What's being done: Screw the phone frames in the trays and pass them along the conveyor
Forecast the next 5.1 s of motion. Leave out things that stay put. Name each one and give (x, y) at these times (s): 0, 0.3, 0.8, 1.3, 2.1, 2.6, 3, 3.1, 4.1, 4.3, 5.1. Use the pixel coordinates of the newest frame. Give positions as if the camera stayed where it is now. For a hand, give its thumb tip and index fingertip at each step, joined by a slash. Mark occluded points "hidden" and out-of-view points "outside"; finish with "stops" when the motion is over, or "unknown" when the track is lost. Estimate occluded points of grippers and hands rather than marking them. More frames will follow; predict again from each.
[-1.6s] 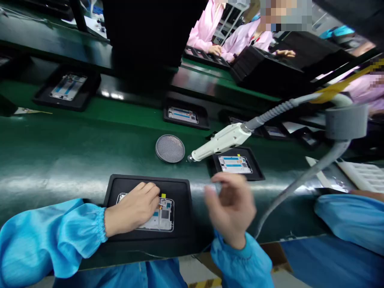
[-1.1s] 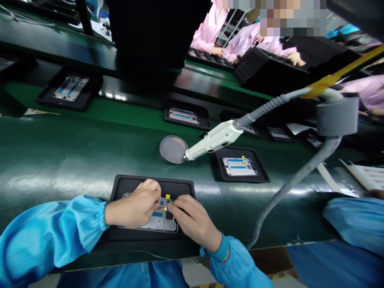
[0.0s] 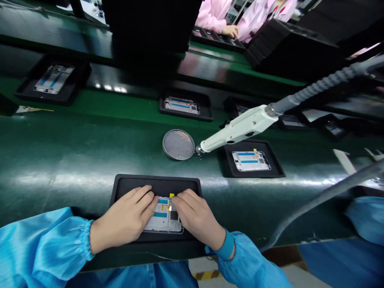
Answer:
white electric screwdriver: (239, 129) (239, 129) (239, 129) (244, 128) (205, 174) (178, 172) (179, 174) (178, 174) (228, 165) (344, 138) outside
silver phone frame with blue strips: (155, 214) (154, 207) (153, 201) (158, 185) (144, 184) (145, 186) (145, 187) (144, 187) (147, 190) (170, 212) (233, 253)
left hand: (148, 211)/(157, 198) (148, 212)/(158, 199) (149, 213)/(157, 199) (165, 223)/(166, 200) (171, 221)/(171, 197) (171, 222)/(171, 196) (171, 223)/(172, 197) (171, 223)/(172, 197) (167, 213)/(171, 196) (166, 224)/(179, 212) (166, 228)/(179, 217)
right hand: (176, 202)/(171, 201) (175, 197)/(173, 203) (179, 197)/(182, 200) (224, 132)/(226, 120) (219, 171)/(206, 164) (188, 178)/(183, 168) (187, 182)/(182, 169) (188, 182)/(182, 169) (216, 166)/(216, 154) (340, 133)/(362, 122) (346, 143)/outside

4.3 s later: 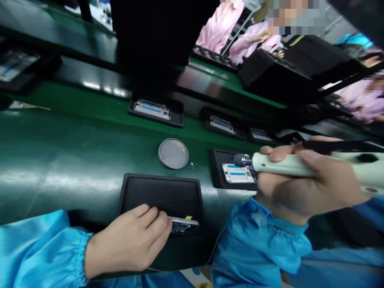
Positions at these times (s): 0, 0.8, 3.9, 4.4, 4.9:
white electric screwdriver: (315, 166) outside (270, 137) (285, 135) (296, 144)
silver phone frame with blue strips: (169, 224) (176, 233) (57, 79) stops
right hand: (312, 160)/(328, 152) (317, 168)/(348, 173) (241, 134)/(242, 135) (265, 129)/(255, 128) (247, 139)/(254, 133)

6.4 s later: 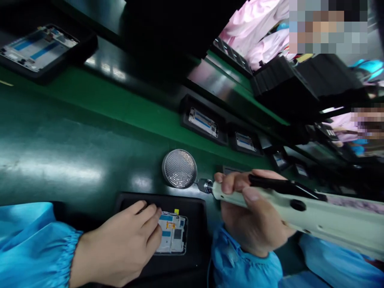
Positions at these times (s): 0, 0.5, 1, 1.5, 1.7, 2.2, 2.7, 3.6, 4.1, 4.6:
white electric screwdriver: (294, 210) (310, 192) (273, 220) (273, 220) (273, 220) (273, 220) (273, 220) (273, 220) (295, 205) (204, 284)
silver phone frame with blue strips: (156, 232) (153, 241) (150, 250) (149, 252) (150, 255) (154, 251) (154, 249) (153, 249) (155, 243) (155, 245)
left hand: (154, 257)/(161, 224) (153, 229)/(160, 220) (150, 232)/(155, 227) (157, 232)/(159, 230) (156, 240)/(163, 239) (149, 236)/(155, 231) (147, 243)/(160, 227) (147, 243)/(157, 228) (147, 269)/(156, 233) (154, 269)/(159, 233)
right hand: (243, 186)/(256, 172) (251, 178)/(271, 171) (168, 222)/(167, 225) (171, 226)/(169, 233) (175, 241)/(170, 242) (177, 238)/(172, 237) (177, 237)/(171, 235) (182, 224)/(189, 227) (244, 186)/(252, 171) (196, 252)/(202, 238)

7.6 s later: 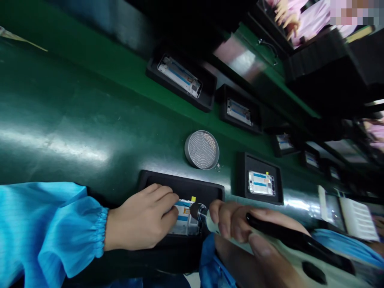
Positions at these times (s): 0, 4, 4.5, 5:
white electric screwdriver: (282, 252) hidden outside outside
silver phone frame with blue strips: (175, 217) (185, 253) (189, 260) (192, 259)
left hand: (175, 217)/(176, 210) (176, 268)/(201, 251) (184, 269)/(201, 253) (187, 271)/(203, 253)

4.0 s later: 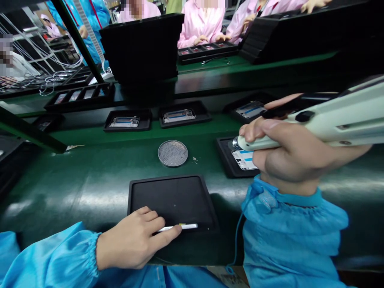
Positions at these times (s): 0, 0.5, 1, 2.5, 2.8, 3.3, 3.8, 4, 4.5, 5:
white electric screwdriver: hidden (318, 122) (321, 124) (226, 130) (214, 137) stops
silver phone frame with blue strips: (167, 228) (168, 230) (168, 228) (145, 237) (124, 234) (111, 255) (118, 252) stops
left hand: (161, 240)/(181, 225) (163, 236)/(180, 227) (163, 235)/(180, 225) (143, 211)/(150, 212) (128, 205)/(136, 210) (121, 223)/(125, 236) (126, 220)/(127, 234) (127, 215)/(128, 230) (128, 216)/(129, 230) (130, 217)/(132, 232)

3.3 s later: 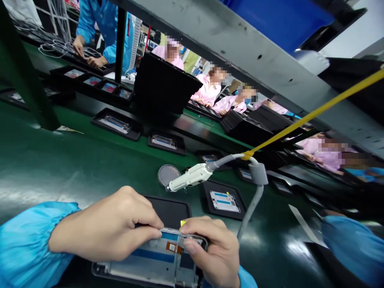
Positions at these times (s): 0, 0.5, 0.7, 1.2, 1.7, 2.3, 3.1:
silver phone frame with blue strips: (150, 258) (151, 256) (153, 254) (153, 254) (154, 254) (155, 254) (156, 251)
right hand: (186, 238)/(179, 232) (183, 241)/(177, 231) (186, 244)/(179, 227) (193, 249)/(179, 225) (191, 246)/(180, 230) (199, 246)/(185, 232) (197, 245)/(185, 231)

